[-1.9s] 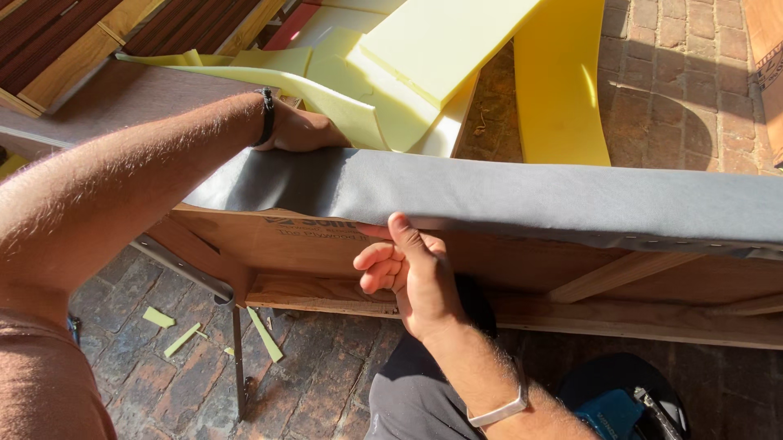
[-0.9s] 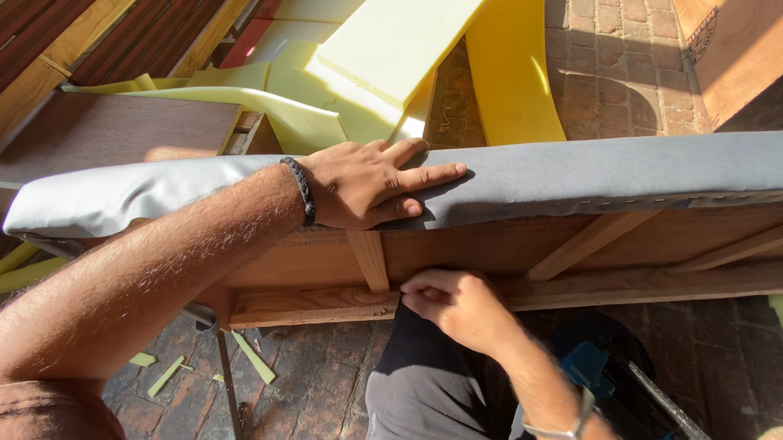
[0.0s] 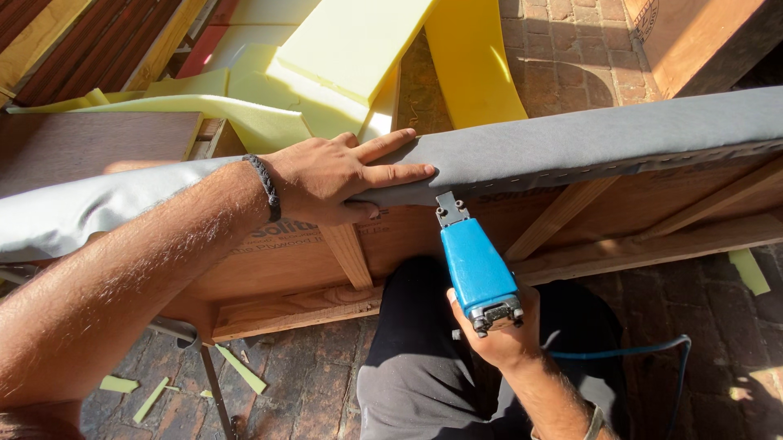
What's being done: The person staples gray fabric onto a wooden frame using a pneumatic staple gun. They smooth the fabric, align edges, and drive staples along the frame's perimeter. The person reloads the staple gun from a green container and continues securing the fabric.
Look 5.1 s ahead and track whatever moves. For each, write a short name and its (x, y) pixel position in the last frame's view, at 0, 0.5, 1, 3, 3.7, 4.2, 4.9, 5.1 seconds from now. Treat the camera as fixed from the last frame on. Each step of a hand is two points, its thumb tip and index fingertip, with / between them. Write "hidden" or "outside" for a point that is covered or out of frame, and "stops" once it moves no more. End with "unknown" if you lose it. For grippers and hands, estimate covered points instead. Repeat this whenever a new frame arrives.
blue pneumatic staple gun: (477, 269) (433, 275) (408, 279) (377, 96) (456, 107) (443, 120) (397, 106) (269, 300)
wooden frame with plywood panel: (514, 220) (514, 220) (514, 220) (401, 194) (392, 245) (411, 249) (405, 243) (379, 239)
gray fabric: (502, 155) (502, 155) (502, 155) (377, 136) (409, 180) (434, 189) (427, 158) (417, 153)
left hand: (368, 213)/(432, 171) (354, 215)/(437, 170) (354, 224)/(432, 159) (305, 110)/(298, 116) (168, 166)/(170, 192) (171, 177)/(169, 197) (169, 152)/(172, 167) (169, 149)/(173, 169)
right hand: (452, 293)/(462, 297) (423, 289)/(429, 271) (407, 305)/(421, 253) (399, 126)/(376, 86) (471, 133)/(457, 77) (464, 159)/(454, 94) (424, 139)/(424, 83) (345, 278)/(312, 259)

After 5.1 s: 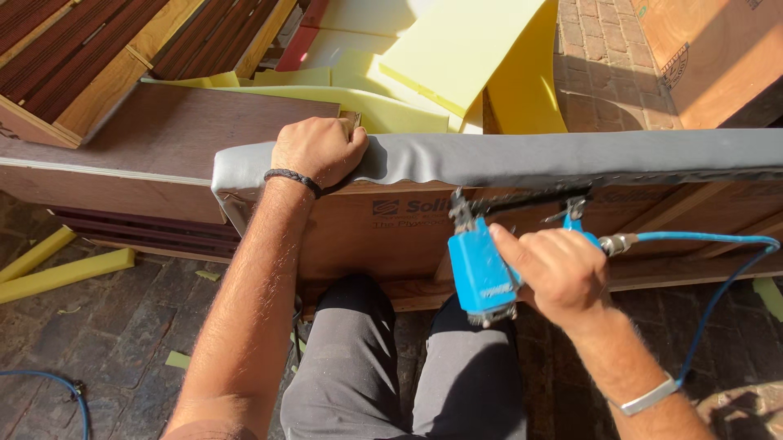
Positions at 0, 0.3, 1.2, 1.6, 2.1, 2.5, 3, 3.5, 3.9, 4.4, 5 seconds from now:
blue pneumatic staple gun: (495, 259) (473, 330) (485, 325) (485, 325) (485, 325) (485, 325) (485, 325) (468, 325) (456, 303) (404, 280) (396, 277)
wooden frame with plywood panel: (581, 218) (554, 236) stops
gray fabric: (563, 156) (548, 169) (548, 169) (532, 179) (510, 182) (501, 179) (501, 182) (501, 189) (470, 202) stops
left hand: (360, 130)/(343, 148) (364, 138)/(346, 158) (370, 144)/(348, 168) (335, 145)/(328, 154) (376, 166)/(387, 151) (381, 188)/(388, 141) (388, 214)/(393, 144) (385, 220)/(396, 146) (384, 223)/(398, 145) (374, 227)/(400, 145) (341, 185)/(352, 148)
right hand: (519, 254)/(505, 233) (485, 352)/(469, 304) (438, 303)/(439, 279) (388, 180)/(370, 205) (397, 207)/(380, 228) (397, 210)/(382, 227) (402, 213)/(387, 228) (471, 362)/(498, 299) (450, 333)/(460, 295) (382, 297)/(389, 304) (372, 295)/(383, 305)

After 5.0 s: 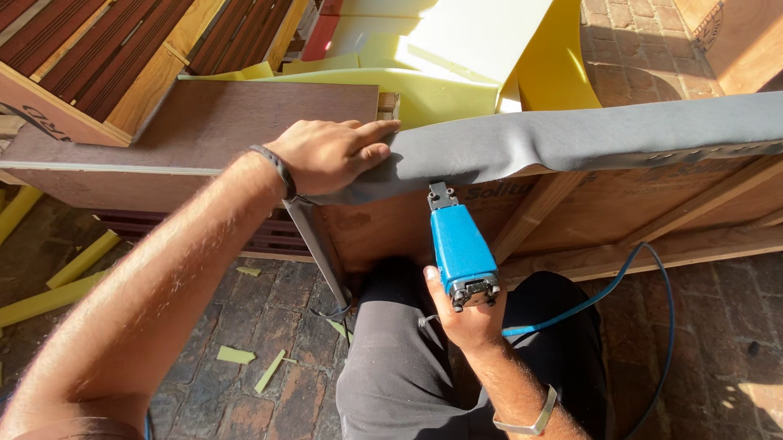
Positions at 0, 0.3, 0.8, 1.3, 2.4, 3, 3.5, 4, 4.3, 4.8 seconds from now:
blue pneumatic staple gun: (462, 248) (442, 253) (395, 262) (356, 255) (553, 329) (553, 329) (553, 329) (548, 294) (579, 261) (564, 251)
gray fabric: (593, 137) (593, 137) (593, 137) (593, 137) (593, 137) (679, 129) (665, 141) (668, 144) (629, 148) (629, 148)
left hand: (392, 157)/(397, 119) (376, 205)/(394, 123) (347, 194)/(391, 128) (342, 144)/(380, 128) (484, 119)/(470, 132) (529, 147)/(532, 114) (502, 191)/(533, 118) (507, 196)/(535, 118) (503, 201)/(532, 119) (448, 151)/(450, 123)
right hand: (428, 273)/(440, 282) (410, 277)/(419, 287) (388, 285)/(397, 270) (356, 282)/(373, 248) (544, 253)/(518, 238) (541, 185)/(510, 207) (502, 254)/(494, 262) (531, 323)/(548, 310) (522, 280)/(533, 271) (511, 271)/(522, 268)

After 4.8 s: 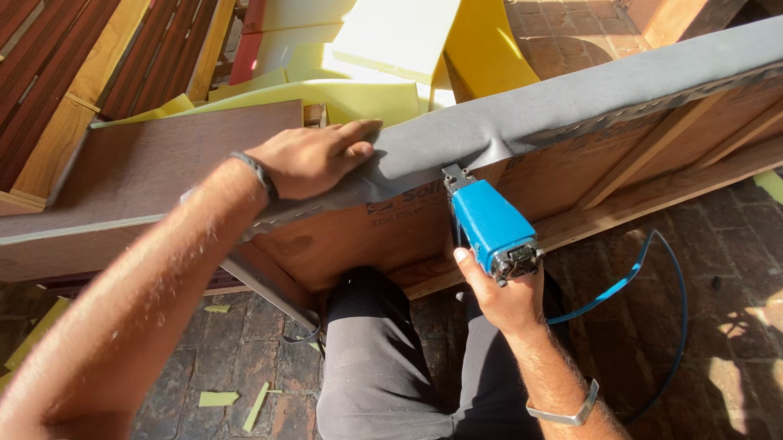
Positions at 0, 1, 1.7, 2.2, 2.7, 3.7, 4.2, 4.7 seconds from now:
blue pneumatic staple gun: (492, 226) (453, 231) (415, 246) (602, 211) (616, 197) (561, 207) (538, 211) (514, 227)
left hand: (372, 148)/(374, 119) (395, 196)/(426, 137) (357, 218)/(402, 133) (503, 96)/(490, 116) (518, 165)/(549, 103) (438, 144)/(436, 105) (458, 179)/(501, 120) (415, 128)/(414, 129)
right hand: (462, 254)/(473, 249) (432, 264)/(443, 264) (400, 275)/(408, 283) (544, 235)/(559, 222) (552, 232)/(563, 204) (511, 241)/(519, 243) (497, 248)/(505, 234) (477, 258)/(484, 261)

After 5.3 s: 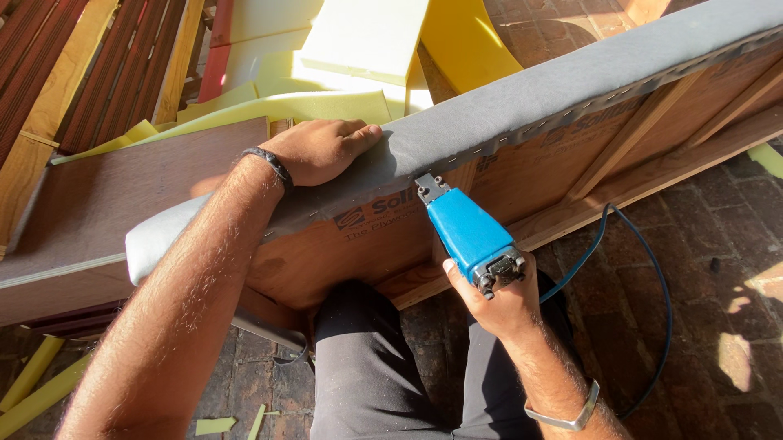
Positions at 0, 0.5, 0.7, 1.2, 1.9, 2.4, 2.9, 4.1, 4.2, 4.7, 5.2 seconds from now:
blue pneumatic staple gun: (471, 237) (460, 251) (515, 235) (529, 179) (713, 64) outside outside hidden hidden hidden hidden
wooden frame with plywood panel: (551, 161) (551, 161) (551, 161) (609, 97) (707, 16) outside outside hidden hidden hidden hidden
gray fabric: (526, 104) (526, 104) (526, 104) (588, 45) outside outside outside hidden hidden hidden hidden
left hand: (376, 129)/(369, 141) (375, 122)/(372, 137) (375, 126)/(366, 147) (371, 146)/(363, 153) (387, 255)/(356, 175) (356, 207)/(356, 167) (390, 132)/(392, 139) unknown
right hand: (449, 263)/(460, 274) (445, 271)/(453, 263) (488, 254)/(495, 254) (514, 210)/(521, 204) (711, 123)/(732, 132) outside outside unknown

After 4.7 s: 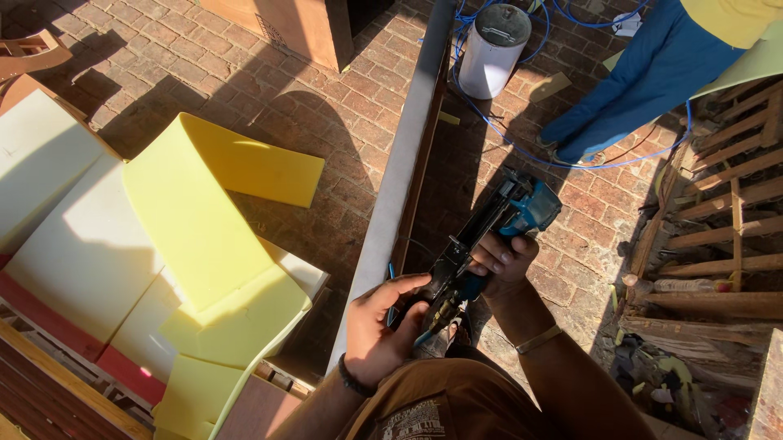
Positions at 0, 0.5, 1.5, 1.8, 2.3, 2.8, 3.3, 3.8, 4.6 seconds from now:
blue pneumatic staple gun: (504, 226) (534, 280) outside outside outside outside outside outside outside
left hand: (427, 305)/(424, 275) (456, 348)/(453, 325) outside outside outside outside outside outside outside
right hand: (520, 240)/(493, 223) (549, 297)/(522, 275) outside outside outside outside outside outside outside

